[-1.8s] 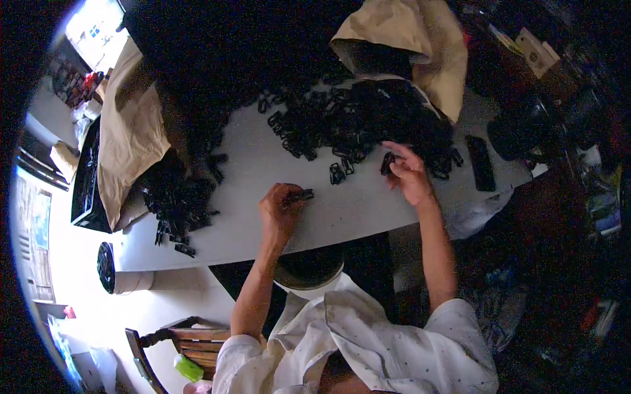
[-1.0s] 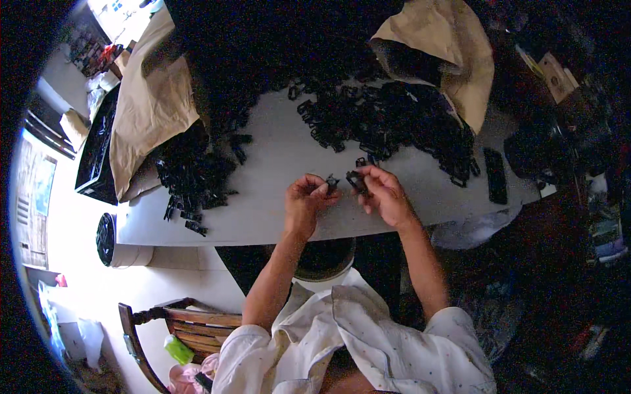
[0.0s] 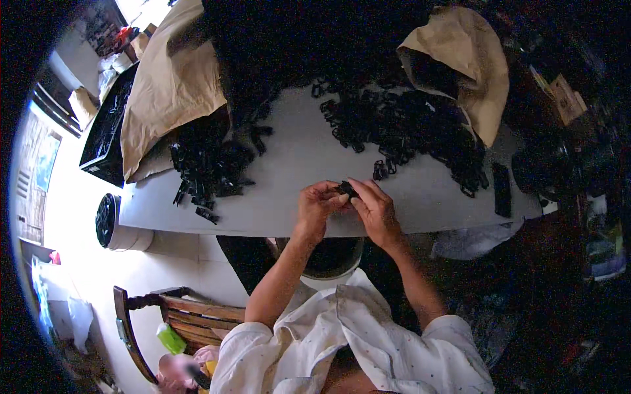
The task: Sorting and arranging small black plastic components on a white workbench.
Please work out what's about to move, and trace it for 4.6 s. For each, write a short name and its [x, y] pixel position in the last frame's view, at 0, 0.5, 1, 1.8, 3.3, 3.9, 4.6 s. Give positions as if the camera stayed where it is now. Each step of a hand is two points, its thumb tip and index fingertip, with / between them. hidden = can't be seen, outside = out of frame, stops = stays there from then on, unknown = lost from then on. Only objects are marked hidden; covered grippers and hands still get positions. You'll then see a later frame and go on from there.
black plastic buckle frames: [350, 189] [354, 191] [352, 193] [364, 202] [350, 231] hidden hidden
black plastic clip: [258, 144] [258, 144] [258, 144] [285, 146] [333, 233] hidden hidden
left hand: [344, 195]/[345, 189] [346, 199]/[348, 198] [340, 206]/[349, 193] [289, 150]/[284, 137] [342, 235]/[342, 226] [358, 252]/[364, 246] [366, 162]/[364, 151]
right hand: [358, 195]/[352, 179] [355, 197]/[359, 182] [351, 200]/[353, 184] [357, 211]/[357, 200] [342, 245]/[347, 229] [406, 169]/[403, 161] [422, 178]/[422, 163]

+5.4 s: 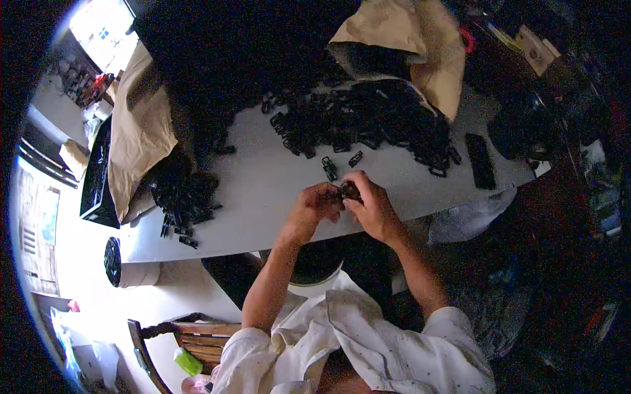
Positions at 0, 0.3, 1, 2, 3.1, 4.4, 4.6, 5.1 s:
black plastic buckle frames: [349, 190] [345, 191] [341, 187] [342, 191] [331, 199] [335, 206] [343, 202] [332, 200]
black plastic clip: [226, 150] [226, 150] [226, 150] [226, 150] [226, 150] [226, 150] [226, 150] [275, 183]
left hand: [338, 201]/[340, 196] [335, 205]/[338, 198] [329, 207]/[333, 205] [333, 208]/[338, 210] [331, 209]/[334, 210] [306, 217]/[311, 210] [262, 176]/[264, 166] [272, 185]/[277, 174]
right hand: [348, 198]/[345, 176] [344, 200]/[347, 180] [342, 194]/[343, 187] [337, 196]/[344, 184] [331, 206]/[335, 195] [335, 210]/[334, 197] [337, 210]/[337, 197] [325, 208]/[326, 193]

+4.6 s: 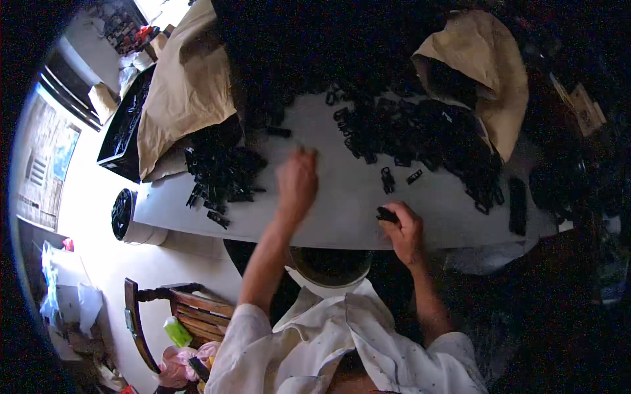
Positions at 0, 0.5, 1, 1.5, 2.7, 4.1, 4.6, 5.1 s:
black plastic buckle frames: [387, 215] [380, 212] [360, 221] [350, 226] hidden hidden hidden hidden
black plastic clip: [279, 132] [329, 183] [351, 223] [346, 230] hidden hidden hidden hidden
black plastic buckle frame: [414, 176] [414, 176] [414, 176] [414, 176] [414, 176] [380, 205] [360, 203] [361, 203]
left hand: [307, 169]/[311, 159] [320, 182]/[326, 172] [346, 217]/[354, 209] [351, 233]/[355, 220] [359, 260]/[370, 254] [355, 213]/[358, 197] [343, 206]/[349, 193] [251, 163]/[252, 151]
right hand: [380, 221]/[382, 209] [372, 219]/[376, 204] [367, 229]/[366, 209] [361, 237]/[361, 222] [429, 172]/[433, 163] [384, 215]/[385, 198] [373, 210]/[373, 200] [373, 206]/[371, 194]

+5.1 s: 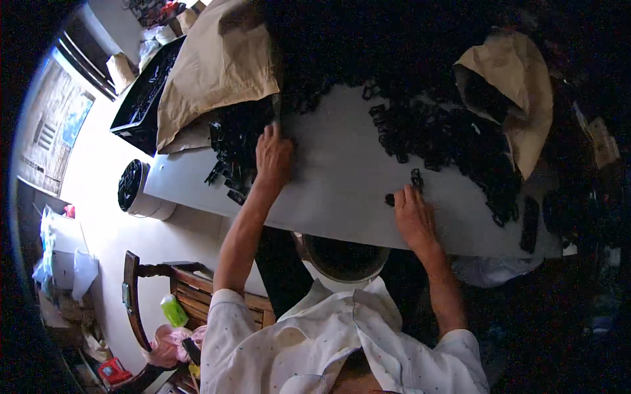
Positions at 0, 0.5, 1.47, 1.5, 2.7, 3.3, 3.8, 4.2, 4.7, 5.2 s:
black plastic clip: hidden [340, 134] [374, 203] [374, 204] hidden hidden hidden hidden hidden hidden
black plastic clip: hidden [365, 134] [353, 140] stops
black plastic buckle frame: [417, 179] [417, 179] [417, 179] [417, 179] [417, 179] [407, 181] [406, 181] [398, 176] [401, 178] [404, 183]
left hand: [285, 145]/[288, 133] [337, 151]/[345, 142] [372, 197]/[375, 192] [373, 198]/[375, 193] [342, 262]/[344, 257] [396, 191]/[404, 178] [390, 178]/[398, 171] [384, 177]/[395, 166] [390, 183]/[400, 167] [394, 182]/[403, 177]
right hand: [399, 205]/[400, 193] [403, 208]/[407, 198] [392, 216]/[396, 203] [392, 217]/[395, 204] [421, 181]/[413, 175] [425, 195]/[428, 186] [463, 177]/[464, 166] [461, 199]/[461, 184] [441, 170]/[445, 157] [450, 211]/[458, 197]

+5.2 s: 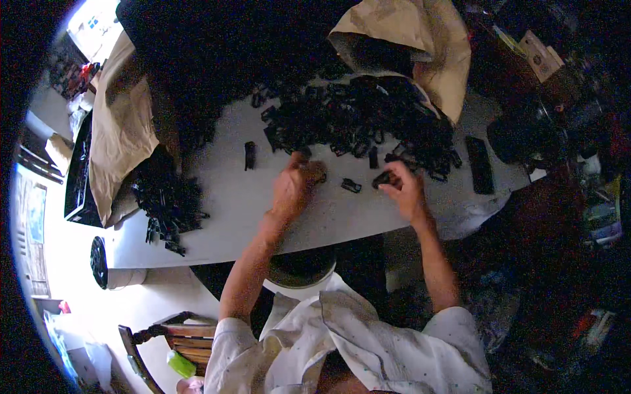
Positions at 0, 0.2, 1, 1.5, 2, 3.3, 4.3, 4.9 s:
black plastic clip: [249, 155] [249, 155] [249, 155] [249, 155] [281, 212] [305, 271] hidden hidden
black plastic buckle frame: [351, 185] [351, 185] [351, 185] [351, 185] [351, 185] [351, 185] [351, 185] [316, 180]
black plastic buckle frames: [383, 180] [383, 186] [351, 183] [368, 180] [317, 209] [314, 269] hidden hidden
left hand: [311, 178]/[319, 169] [312, 185]/[319, 171] [258, 187]/[258, 178] [244, 155]/[236, 153] [287, 213]/[286, 202] [308, 273]/[308, 263] [259, 163]/[260, 155] [255, 148]/[247, 140]
right hand: [381, 185]/[384, 168] [386, 193]/[391, 176] [356, 193]/[358, 177] [364, 186]/[368, 175] [322, 216]/[318, 204] [317, 276]/[320, 259] [369, 181]/[375, 170] [323, 190]/[323, 170]

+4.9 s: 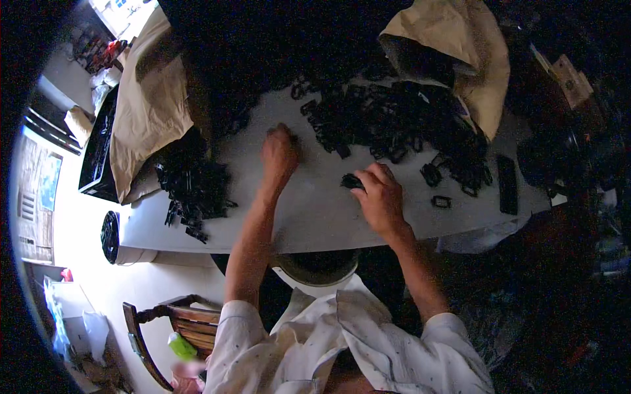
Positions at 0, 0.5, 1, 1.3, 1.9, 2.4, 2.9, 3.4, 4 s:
black plastic buckle frame: [351, 181] [347, 191] [319, 227] [324, 230] hidden hidden hidden hidden hidden
black plastic clip: [293, 141] [307, 198] [315, 220] [321, 225] hidden hidden hidden hidden hidden
black plastic buckle frame: hidden hidden hidden hidden hidden [373, 162] [383, 176] [372, 181] [378, 181]
left hand: [290, 141]/[282, 132] [297, 199]/[302, 185] [307, 218]/[316, 208] [323, 228]/[329, 214] [324, 269]/[326, 263] [339, 196]/[343, 190] [360, 166]/[368, 156] [350, 169]/[351, 158] [342, 167]/[340, 156]
right hand: [357, 191]/[359, 172] [353, 199]/[352, 183] [339, 226]/[333, 214] [335, 236]/[333, 223] [364, 198]/[366, 187] [383, 178]/[383, 167] [389, 181]/[391, 165] [384, 180]/[380, 166] [375, 185]/[378, 173]

